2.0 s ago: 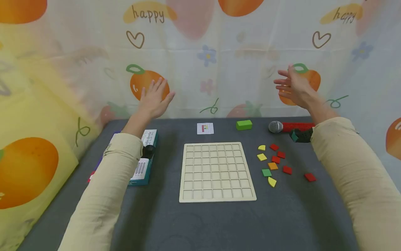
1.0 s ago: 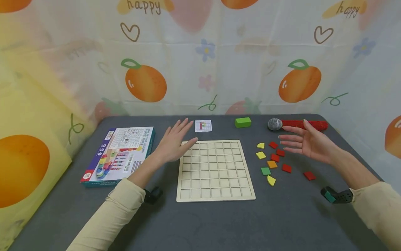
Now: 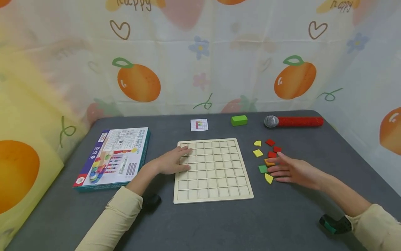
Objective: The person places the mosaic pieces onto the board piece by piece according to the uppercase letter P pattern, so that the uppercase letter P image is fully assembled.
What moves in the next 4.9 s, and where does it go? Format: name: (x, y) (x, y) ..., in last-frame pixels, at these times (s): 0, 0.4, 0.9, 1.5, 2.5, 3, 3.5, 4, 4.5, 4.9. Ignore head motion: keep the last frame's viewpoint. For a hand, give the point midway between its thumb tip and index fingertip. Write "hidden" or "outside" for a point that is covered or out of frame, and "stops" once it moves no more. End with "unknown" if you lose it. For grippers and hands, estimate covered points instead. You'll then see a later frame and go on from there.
yellow quarter-circle mosaic piece: (269, 178) (269, 178) (269, 178) (270, 171) (251, 160) (243, 153) (233, 147) (223, 147) (218, 148) (217, 149)
right hand: (268, 158) (261, 168) (259, 176) (259, 172) (247, 157) (238, 152) (228, 145) (219, 145) (214, 146) (214, 146)

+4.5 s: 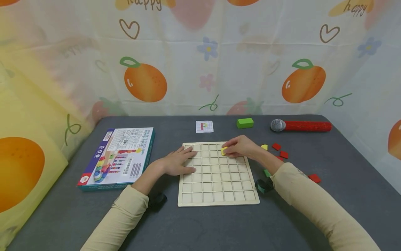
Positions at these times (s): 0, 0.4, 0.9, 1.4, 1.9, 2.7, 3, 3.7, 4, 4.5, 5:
right hand: (219, 149) (219, 149) (219, 148) (220, 147) (220, 148) (219, 148) (223, 142) (247, 131) (254, 135) (262, 146) (265, 152)

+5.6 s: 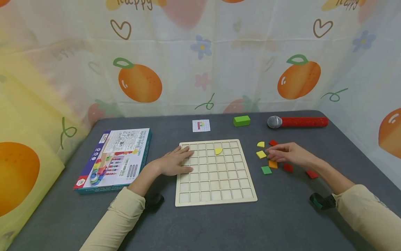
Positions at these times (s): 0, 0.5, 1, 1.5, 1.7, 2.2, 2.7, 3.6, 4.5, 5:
orange square mosaic piece: (273, 165) (273, 165) (273, 165) (274, 163) (273, 161) (266, 155) (252, 149) (225, 148) (213, 150) (211, 151)
right hand: (264, 152) (266, 160) (265, 163) (265, 161) (266, 160) (261, 154) (248, 148) (222, 146) (210, 147) (208, 149)

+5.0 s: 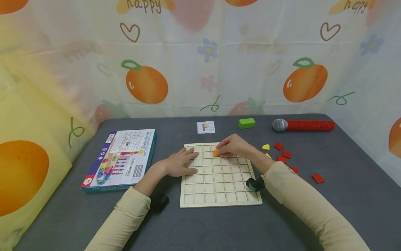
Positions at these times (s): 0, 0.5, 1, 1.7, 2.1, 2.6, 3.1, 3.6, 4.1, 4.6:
right hand: (212, 150) (212, 149) (212, 148) (224, 139) (238, 137) (254, 140) (272, 145) (291, 150) (302, 156) (308, 164)

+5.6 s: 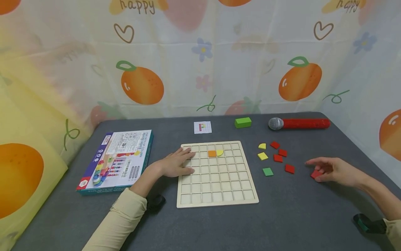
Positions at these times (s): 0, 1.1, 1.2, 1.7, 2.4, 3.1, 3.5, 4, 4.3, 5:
red square mosaic piece: (318, 174) (291, 160) (287, 159) (271, 155) (248, 150) (233, 148) (224, 148) (214, 152) (208, 152) (204, 154)
right hand: (306, 170) (286, 159) (283, 158) (266, 154) (244, 149) (229, 147) (220, 147) (210, 149) (205, 150) (200, 153)

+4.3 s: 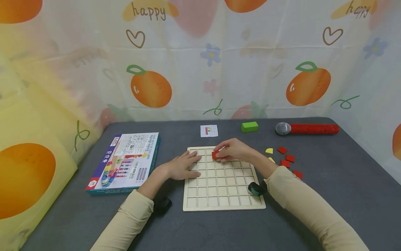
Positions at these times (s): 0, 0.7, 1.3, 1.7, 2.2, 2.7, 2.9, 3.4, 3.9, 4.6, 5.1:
right hand: (211, 153) (206, 156) (206, 153) (206, 152) (215, 148) (237, 145) (244, 146) (261, 148) (273, 153) (285, 161) (290, 167)

